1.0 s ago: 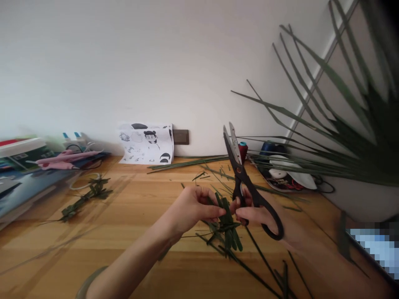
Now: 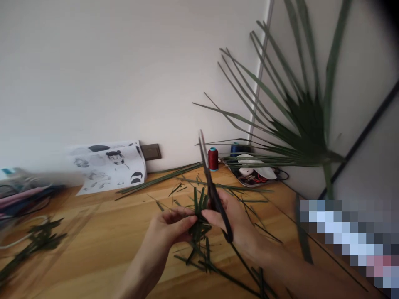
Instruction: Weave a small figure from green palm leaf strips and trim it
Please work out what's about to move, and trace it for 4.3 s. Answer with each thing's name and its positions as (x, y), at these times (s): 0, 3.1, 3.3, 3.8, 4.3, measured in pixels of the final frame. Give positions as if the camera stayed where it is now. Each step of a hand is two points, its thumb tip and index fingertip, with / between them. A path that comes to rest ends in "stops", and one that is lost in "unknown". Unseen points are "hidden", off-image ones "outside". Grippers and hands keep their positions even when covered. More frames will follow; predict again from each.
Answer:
black-handled scissors: (213, 193) (227, 228) stops
right hand: (202, 212)/(207, 204) (340, 244)/(352, 225) (340, 242)/(357, 222) (334, 240)/(355, 221) (333, 238)/(358, 218)

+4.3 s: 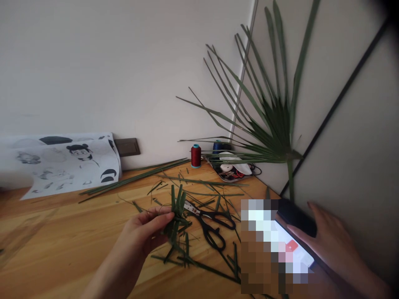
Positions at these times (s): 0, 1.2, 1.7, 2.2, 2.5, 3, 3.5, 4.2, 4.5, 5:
black-handled scissors: (208, 221) (208, 221) (203, 218) (206, 199) (192, 171) (193, 156) (188, 161) (176, 179) (176, 174) (176, 178)
woven green palm leaf figure: (177, 213) (174, 208) (140, 183) (135, 182) (145, 188) (178, 178) (163, 191) (161, 207) (161, 217) (164, 216)
left hand: (174, 212)/(173, 211) (173, 210)/(169, 207) (134, 188)/(135, 185) (130, 188)/(126, 188) (140, 196)/(135, 198) (107, 186)/(113, 180) (159, 198)/(157, 202) (163, 199)/(163, 191) (167, 207)/(162, 208) (166, 205)/(165, 210)
right hand: (292, 221)/(309, 204) (250, 209)/(244, 205) (223, 228)/(216, 222) (209, 226)/(210, 223) (164, 204)/(175, 195) (188, 180)/(191, 172) (179, 182)/(184, 180) (172, 207)/(177, 197) (166, 202)/(174, 194) (169, 203)/(176, 195)

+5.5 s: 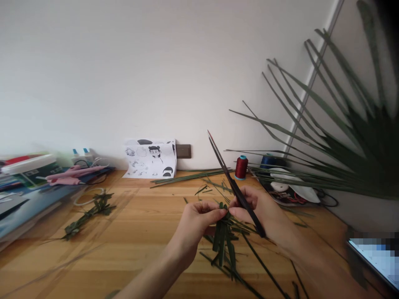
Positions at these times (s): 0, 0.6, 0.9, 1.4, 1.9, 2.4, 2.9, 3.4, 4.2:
black-handled scissors: (236, 189) (237, 186) (233, 188) (234, 188) (248, 178) (254, 173) (261, 169) (246, 178) (240, 180)
woven green palm leaf figure: (223, 221) (225, 222) (223, 223) (218, 213) (224, 201) (212, 204) (205, 191) (217, 199) (223, 214)
left hand: (227, 211)/(224, 216) (227, 211)/(225, 216) (227, 214)/(224, 217) (220, 204)/(219, 204) (197, 201)/(204, 184) (214, 205)/(214, 201) (204, 193)/(198, 191) (207, 202)/(209, 197) (223, 212)/(221, 213)
right hand: (228, 212)/(232, 203) (230, 208)/(233, 201) (230, 213)/(232, 204) (231, 210)/(234, 203) (238, 199)/(245, 197) (242, 186)/(246, 183) (236, 189)/(243, 188) (230, 200)/(233, 193) (229, 206)/(234, 200)

